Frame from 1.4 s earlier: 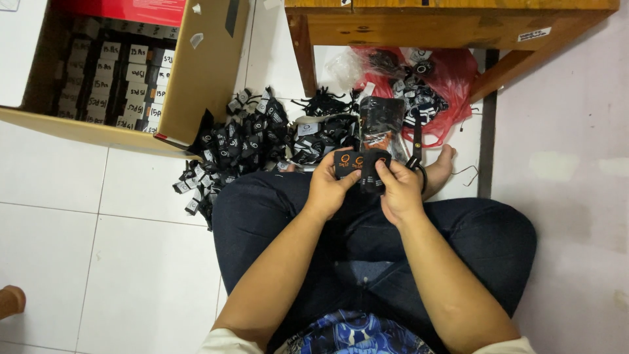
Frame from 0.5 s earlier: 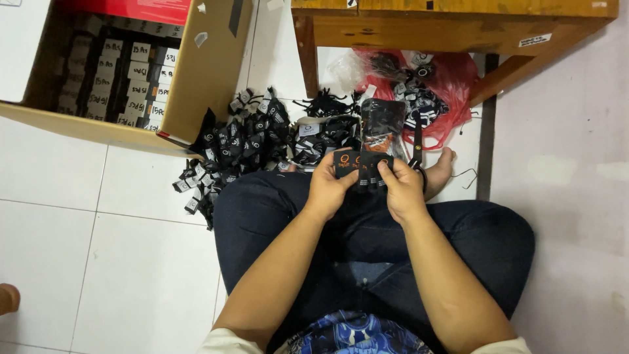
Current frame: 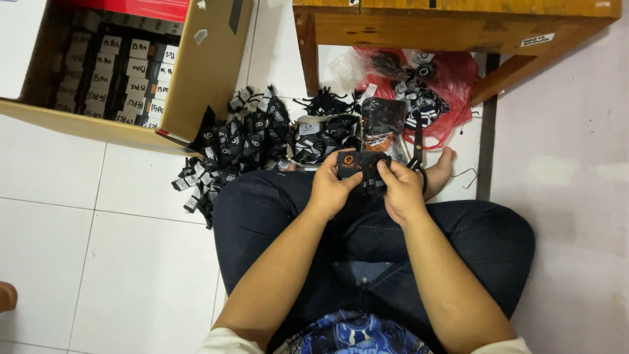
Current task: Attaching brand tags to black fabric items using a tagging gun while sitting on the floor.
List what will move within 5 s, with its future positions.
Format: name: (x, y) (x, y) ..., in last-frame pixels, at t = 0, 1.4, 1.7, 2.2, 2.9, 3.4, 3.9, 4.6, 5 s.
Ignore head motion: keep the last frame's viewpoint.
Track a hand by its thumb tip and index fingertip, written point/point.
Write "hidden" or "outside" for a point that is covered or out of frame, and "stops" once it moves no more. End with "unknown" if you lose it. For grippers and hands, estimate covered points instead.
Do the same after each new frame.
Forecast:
left hand: (362, 177)/(352, 150) (359, 176)/(352, 152) (364, 179)/(356, 151) (355, 173)/(353, 152) (361, 176)/(353, 152) (357, 173)/(353, 151) (364, 178)/(355, 154) (358, 173)/(359, 167) (359, 181)/(367, 176)
right hand: (379, 161)/(373, 159) (383, 157)/(384, 155) (375, 164)/(378, 158) (380, 159)/(382, 157) (373, 167)/(373, 160) (392, 153)/(393, 152) (373, 167)/(374, 156) (393, 156)/(396, 152) (376, 163)/(380, 159)

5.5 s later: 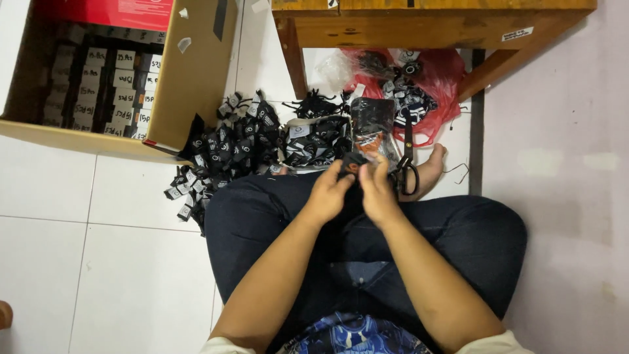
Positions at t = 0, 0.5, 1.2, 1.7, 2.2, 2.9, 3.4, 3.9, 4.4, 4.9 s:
bunch of black brand tags with orange logos: (355, 168) (330, 165) (325, 166) (328, 165) (335, 165) stops
single black brand tag with orange logo: hidden hidden hidden (378, 167) (377, 174) (356, 165) (352, 162) (339, 166) hidden hidden
left hand: (350, 179)/(354, 170) (327, 166)/(331, 156) (323, 169)/(328, 154) (326, 168)/(329, 157) (332, 169)/(337, 163) (330, 168)/(339, 165) (327, 168)/(336, 163) (321, 160)/(331, 156) (330, 162)/(336, 162) (337, 166)/(339, 163)
right hand: (364, 163)/(367, 154) (375, 168)/(380, 172) (414, 154)/(423, 141) (392, 160)/(421, 147) (373, 168)/(381, 153) (359, 169)/(366, 147) (347, 179)/(357, 163) (341, 176)/(343, 162) (338, 178)/(347, 159) (340, 171)/(344, 165)

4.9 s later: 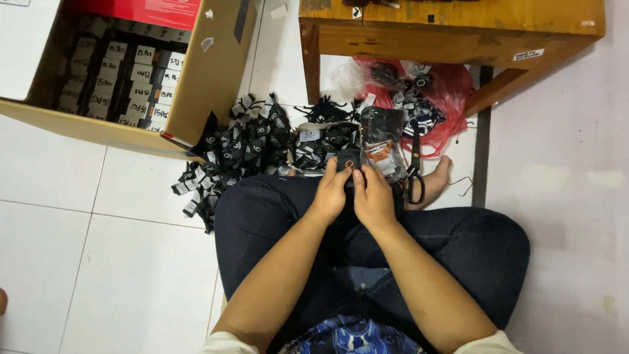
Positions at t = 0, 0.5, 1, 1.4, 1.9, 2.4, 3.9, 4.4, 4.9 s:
bunch of black brand tags with orange logos: (349, 167) (344, 170) (345, 179) (341, 193) (340, 195) (340, 194) (358, 190) stops
left hand: (349, 168)/(351, 164) (340, 168)/(345, 163) (345, 176)/(350, 154) (333, 171)/(330, 160) (330, 176)/(335, 159) (334, 165)/(337, 163) (363, 208)/(361, 167) (360, 208)/(366, 170) (352, 192)/(369, 176)
right hand: (352, 172)/(356, 166) (346, 180)/(355, 165) (350, 181)/(343, 180) (337, 213)/(353, 186) (339, 219)/(339, 196) (344, 213)/(342, 200) (361, 193)/(361, 177) (364, 193)/(363, 176) (364, 191)/(367, 185)

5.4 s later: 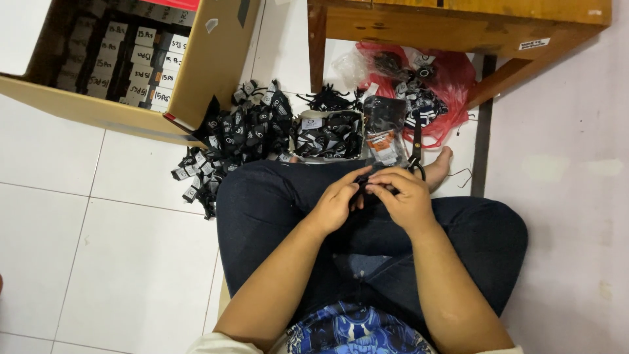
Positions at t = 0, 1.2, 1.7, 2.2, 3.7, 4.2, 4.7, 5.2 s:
bunch of black brand tags with orange logos: (361, 188) (362, 192) (359, 204) (356, 212) (365, 200) (365, 201) stops
left hand: (354, 186)/(371, 170) (359, 190)/(375, 175) (352, 183)/(370, 172) (357, 188)/(373, 177) (362, 196)/(376, 177) stops
right hand: (369, 185)/(370, 181) (371, 188)/(371, 184) (372, 214)/(375, 211) (368, 224)/(371, 220) (371, 192)/(375, 188) stops

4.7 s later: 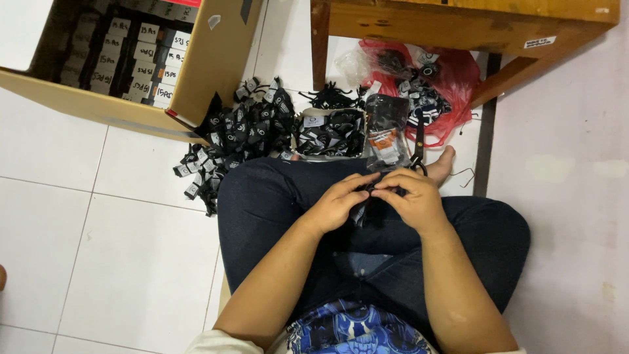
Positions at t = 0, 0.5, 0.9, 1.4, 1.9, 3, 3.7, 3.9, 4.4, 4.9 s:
left hand: (365, 196)/(378, 178) (365, 194)/(377, 178) (365, 193)/(378, 178) (365, 193)/(377, 178) (365, 192)/(377, 176) (367, 189)/(380, 179) (363, 189)/(373, 180) (365, 188)/(376, 179) (368, 189)/(376, 183) (369, 194)/(377, 191)
right hand: (374, 191)/(377, 187) (374, 192)/(376, 187) (372, 194)/(376, 186) (374, 194)/(374, 187) (373, 192)/(374, 184) (373, 190)/(375, 180) (375, 191)/(375, 178) (376, 189)/(379, 182) (375, 189)/(375, 174) (374, 192)/(375, 185)

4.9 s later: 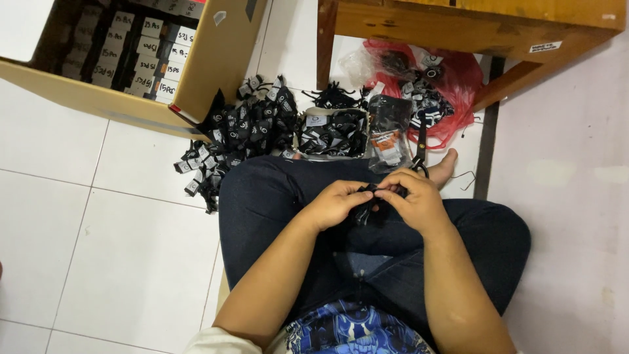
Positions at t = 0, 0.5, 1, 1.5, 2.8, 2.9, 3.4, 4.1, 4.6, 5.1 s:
left hand: (371, 194)/(380, 192) (369, 193)/(379, 191) (369, 186)/(378, 188) (360, 174)/(368, 178) (358, 178)/(362, 182) (364, 181)/(366, 182) (365, 193)/(364, 194) (364, 198)/(374, 193) (366, 199)/(375, 192) (353, 184)/(370, 178)
right hand: (377, 193)/(379, 185) (377, 192)/(377, 180) (381, 188)/(385, 184) (378, 205)/(382, 202) (386, 194)/(387, 190) (381, 201)/(382, 197) (378, 198)/(379, 192) (374, 193)/(378, 189) (374, 194)/(379, 190) (385, 198)/(391, 182)

